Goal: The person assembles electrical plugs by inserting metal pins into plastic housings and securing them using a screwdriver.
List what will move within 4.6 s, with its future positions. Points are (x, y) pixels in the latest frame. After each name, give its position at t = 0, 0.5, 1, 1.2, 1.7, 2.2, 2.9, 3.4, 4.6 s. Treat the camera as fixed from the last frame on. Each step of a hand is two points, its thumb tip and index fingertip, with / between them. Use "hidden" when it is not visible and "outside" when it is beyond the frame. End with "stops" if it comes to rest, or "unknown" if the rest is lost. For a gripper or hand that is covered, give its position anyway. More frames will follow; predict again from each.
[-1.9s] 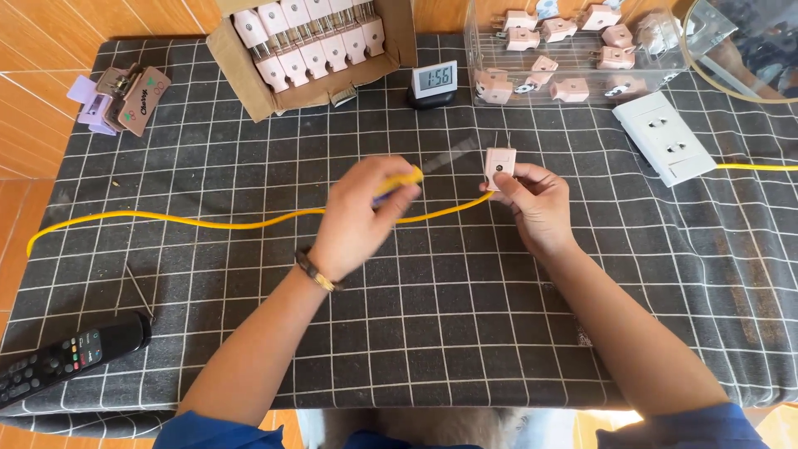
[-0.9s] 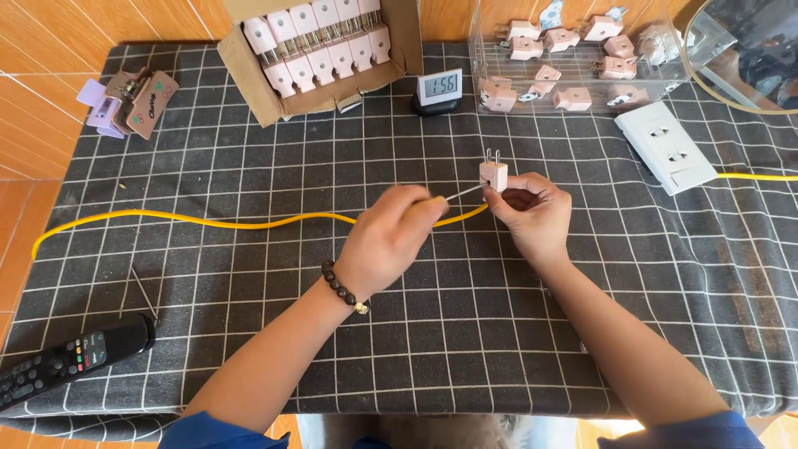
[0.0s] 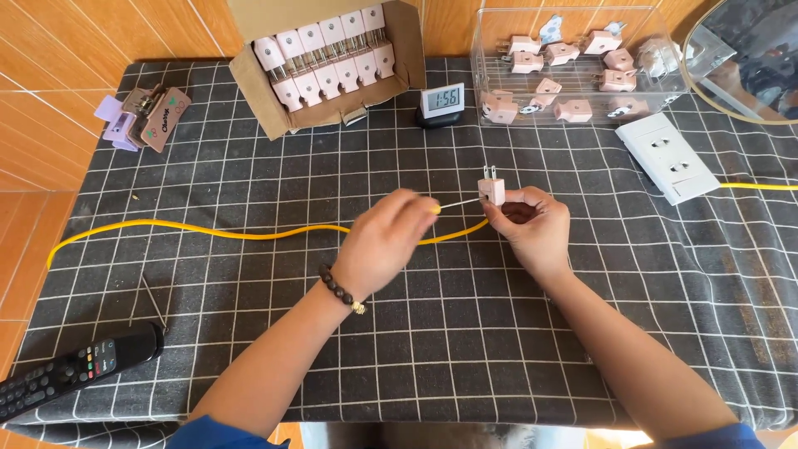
yellow-handled screwdriver: (435, 208) (434, 213) (431, 211) (439, 213) (440, 216) (439, 216) (397, 201) stops
pink plug with yellow cable: (491, 193) (491, 194) (491, 194) (494, 193) (496, 192) (503, 189) (513, 195) (470, 239) (440, 232)
white power socket with yellow cable: (667, 157) (667, 157) (667, 157) (667, 157) (667, 157) (667, 157) (667, 157) (667, 157) (457, 243)
left hand: (431, 215)/(432, 206) (437, 219)/(440, 208) (429, 217)/(432, 207) (438, 224)/(444, 204) (434, 225)/(448, 214) (430, 228)/(439, 210) (480, 294)/(482, 294) (463, 263)/(480, 252) (451, 241)/(448, 220)
right hand: (479, 206)/(494, 196) (482, 207)/(497, 197) (482, 207)/(497, 197) (482, 206)/(498, 196) (488, 205)/(498, 195) (498, 204)/(512, 191) (524, 193)/(496, 166) (475, 222)/(456, 239) (460, 281)/(456, 213)

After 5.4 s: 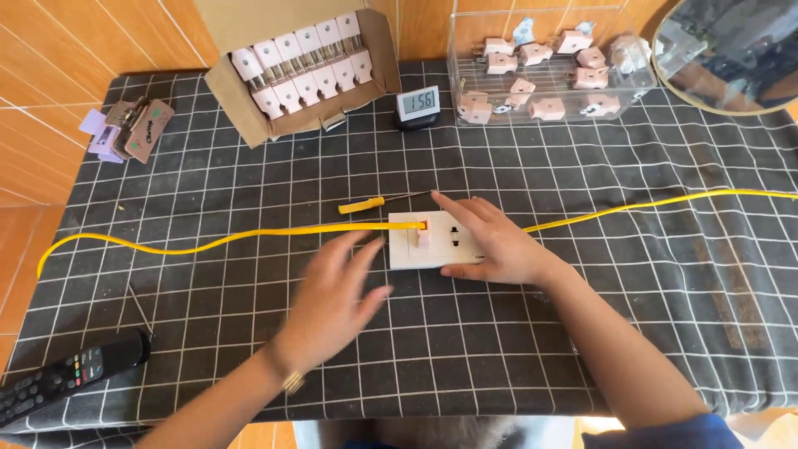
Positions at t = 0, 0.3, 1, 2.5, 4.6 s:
left hand: (379, 286)/(376, 241) (175, 335)/(105, 327) (151, 351)/(69, 366) (152, 347)/(76, 362) (154, 350)/(47, 380)
right hand: (444, 276)/(434, 196) (443, 275)/(429, 210) (442, 280)/(434, 205) (441, 277)/(431, 200) (438, 277)/(425, 213)

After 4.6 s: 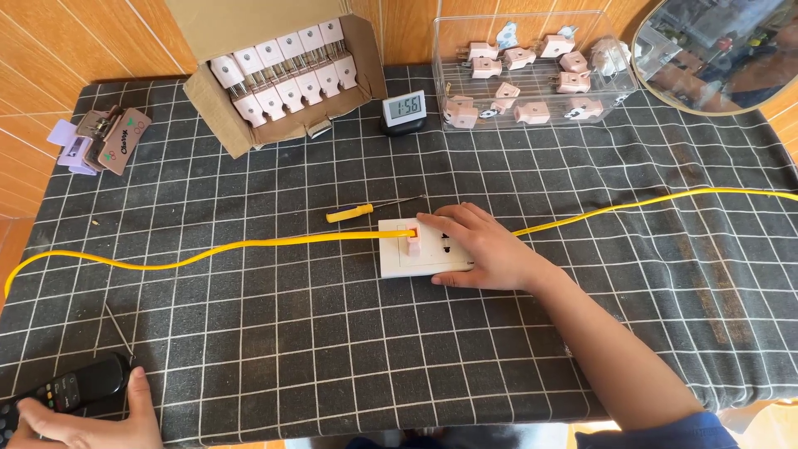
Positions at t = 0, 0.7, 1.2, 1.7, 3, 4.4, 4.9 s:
left hand: (141, 368)/(24, 404) (143, 361)/(44, 392) (141, 357)/(43, 388) (141, 356)/(44, 387) (149, 356)/(54, 384) stops

